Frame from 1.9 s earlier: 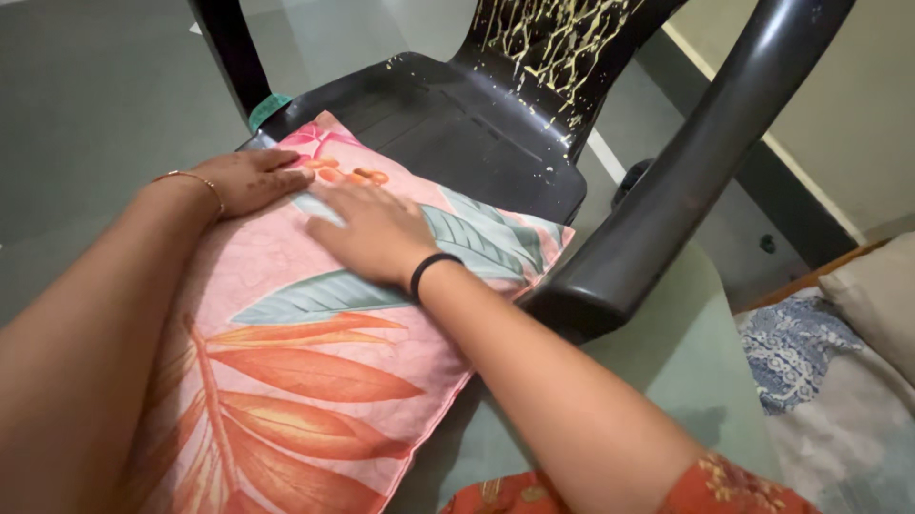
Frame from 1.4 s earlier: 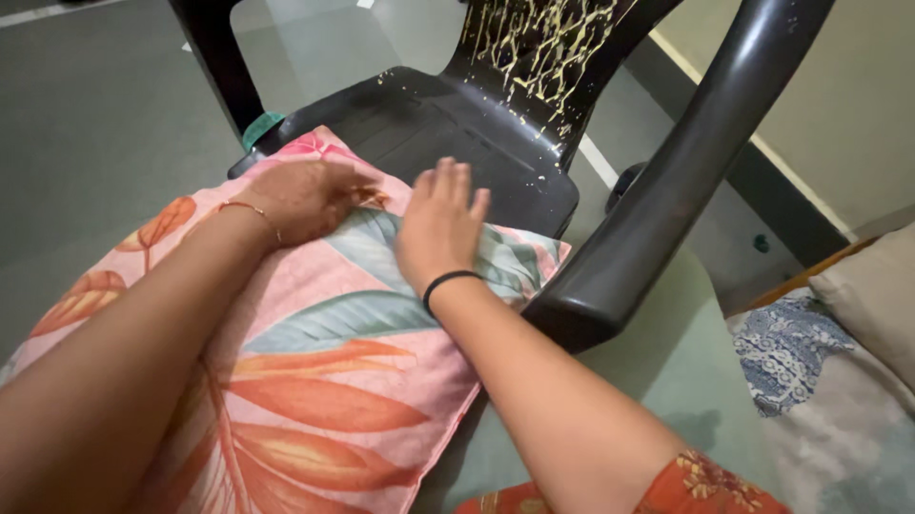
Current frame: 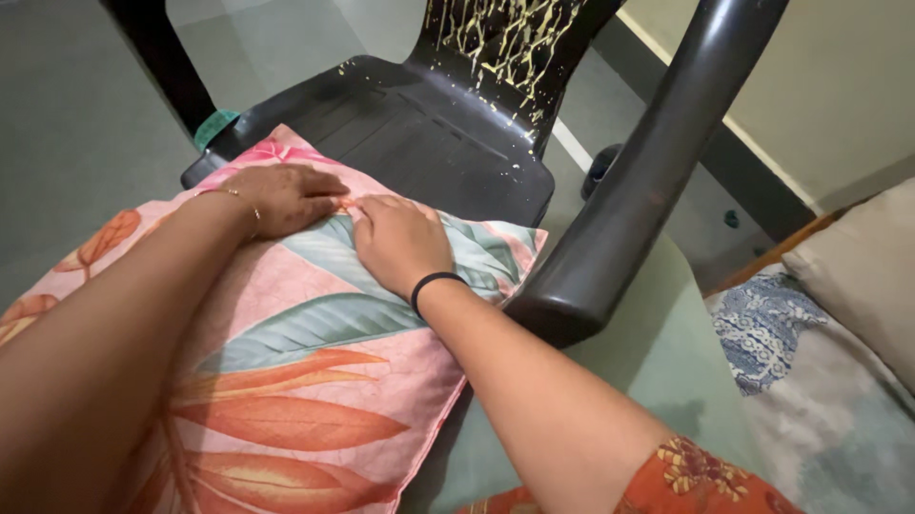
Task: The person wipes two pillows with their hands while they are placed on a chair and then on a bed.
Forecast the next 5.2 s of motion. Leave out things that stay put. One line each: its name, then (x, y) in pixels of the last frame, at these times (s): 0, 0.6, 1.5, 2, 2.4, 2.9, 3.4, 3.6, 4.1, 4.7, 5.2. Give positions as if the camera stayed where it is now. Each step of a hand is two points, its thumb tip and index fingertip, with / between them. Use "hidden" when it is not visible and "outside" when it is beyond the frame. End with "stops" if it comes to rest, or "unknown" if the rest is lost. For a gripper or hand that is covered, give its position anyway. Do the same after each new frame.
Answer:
pink leaf-print pillow: (236, 383) (235, 378) (128, 320) outside (261, 423) (252, 455) stops
left hand: (337, 204)/(342, 190) (315, 178)/(258, 170) outside (368, 429)/(316, 430) outside/(299, 486) outside outside outside outside outside/(7, 502) (12, 464)/(51, 425)
right hand: (358, 214)/(358, 207) (374, 217)/(427, 217) (327, 86)/(377, 107) unknown

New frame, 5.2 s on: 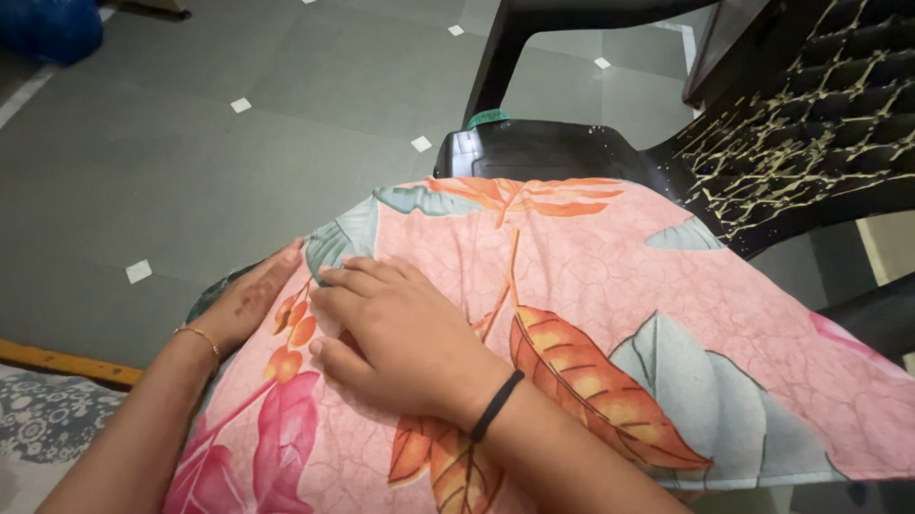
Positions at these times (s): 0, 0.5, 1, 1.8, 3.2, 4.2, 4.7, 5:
pink leaf-print pillow: (457, 354) (457, 354) (457, 354) (395, 338) (459, 445) (459, 445) (451, 404) (422, 383)
left hand: (288, 254)/(300, 246) (333, 253)/(351, 234) (324, 228)/(327, 236) (160, 195)/(153, 213) outside/(546, 498) (380, 225)/(386, 206) (405, 191)/(364, 198) (352, 188)/(312, 212)
right hand: (321, 352)/(323, 302) (318, 352)/(325, 314) (326, 350)/(331, 311) (320, 328)/(328, 262) (364, 299)/(346, 245) (355, 419)/(333, 338) (345, 430)/(326, 348) (323, 466)/(308, 367)

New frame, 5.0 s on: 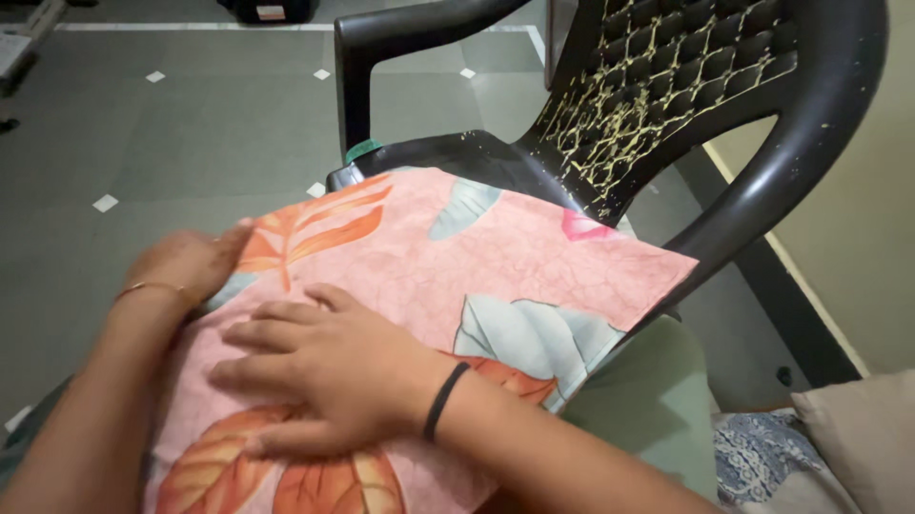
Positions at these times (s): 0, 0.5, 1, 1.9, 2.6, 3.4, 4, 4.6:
pink leaf-print pillow: (336, 364) (296, 364) (302, 360) (299, 341) stops
left hand: (244, 226)/(211, 260) (193, 225)/(133, 239) (444, 339)/(442, 319) (352, 195)/(310, 205) (412, 238)/(424, 222) (371, 197)/(335, 206) (373, 201)/(353, 184) (397, 337)/(409, 288)
right hand: (258, 457)/(223, 379) (308, 326)/(334, 249) (470, 272)/(493, 275) (455, 270)/(469, 238) (418, 235)/(432, 221) (449, 237)/(459, 227) (324, 382)/(320, 284) (332, 259)/(307, 223)

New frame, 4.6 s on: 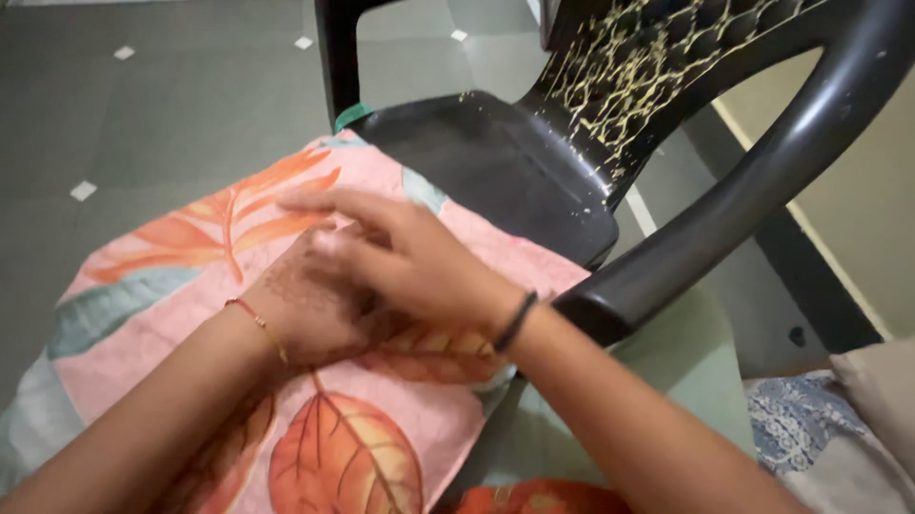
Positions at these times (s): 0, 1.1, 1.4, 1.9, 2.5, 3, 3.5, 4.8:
left hand: (402, 329)/(412, 275) (310, 255)/(292, 198) (341, 403)/(333, 294) outside/(419, 482) (346, 293)/(347, 221) (210, 179)/(143, 144) (374, 180)/(374, 190) (352, 177)/(316, 187)
right hand: (324, 249)/(293, 210) outside (266, 339)/(233, 323) (251, 306)/(218, 251) outside outside (284, 412)/(249, 336) (474, 242)/(481, 244)

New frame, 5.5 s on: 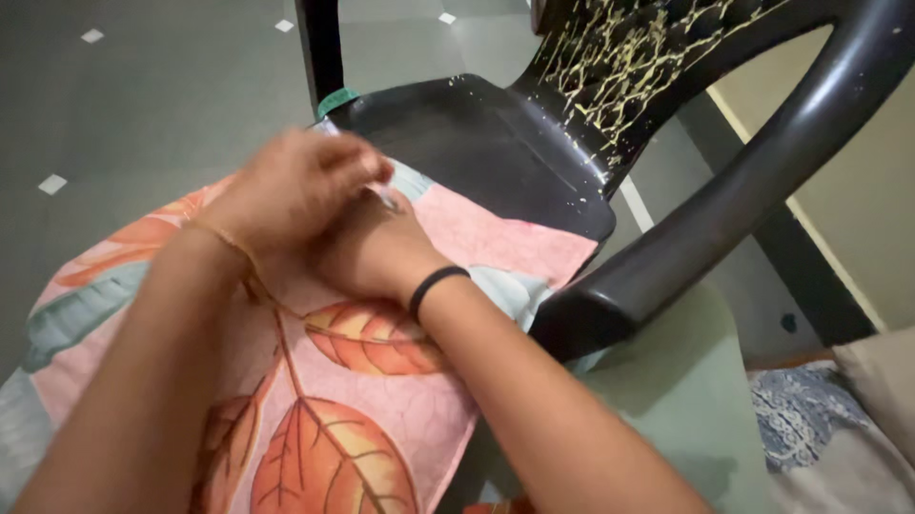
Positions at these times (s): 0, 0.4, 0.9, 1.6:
left hand: (378, 162)/(381, 170) (334, 212)/(312, 171) (204, 156)/(178, 120) (269, 194)/(266, 188)
right hand: (314, 249)/(321, 234) (334, 201)/(333, 166) (346, 194)/(351, 163) (352, 197)/(357, 165)

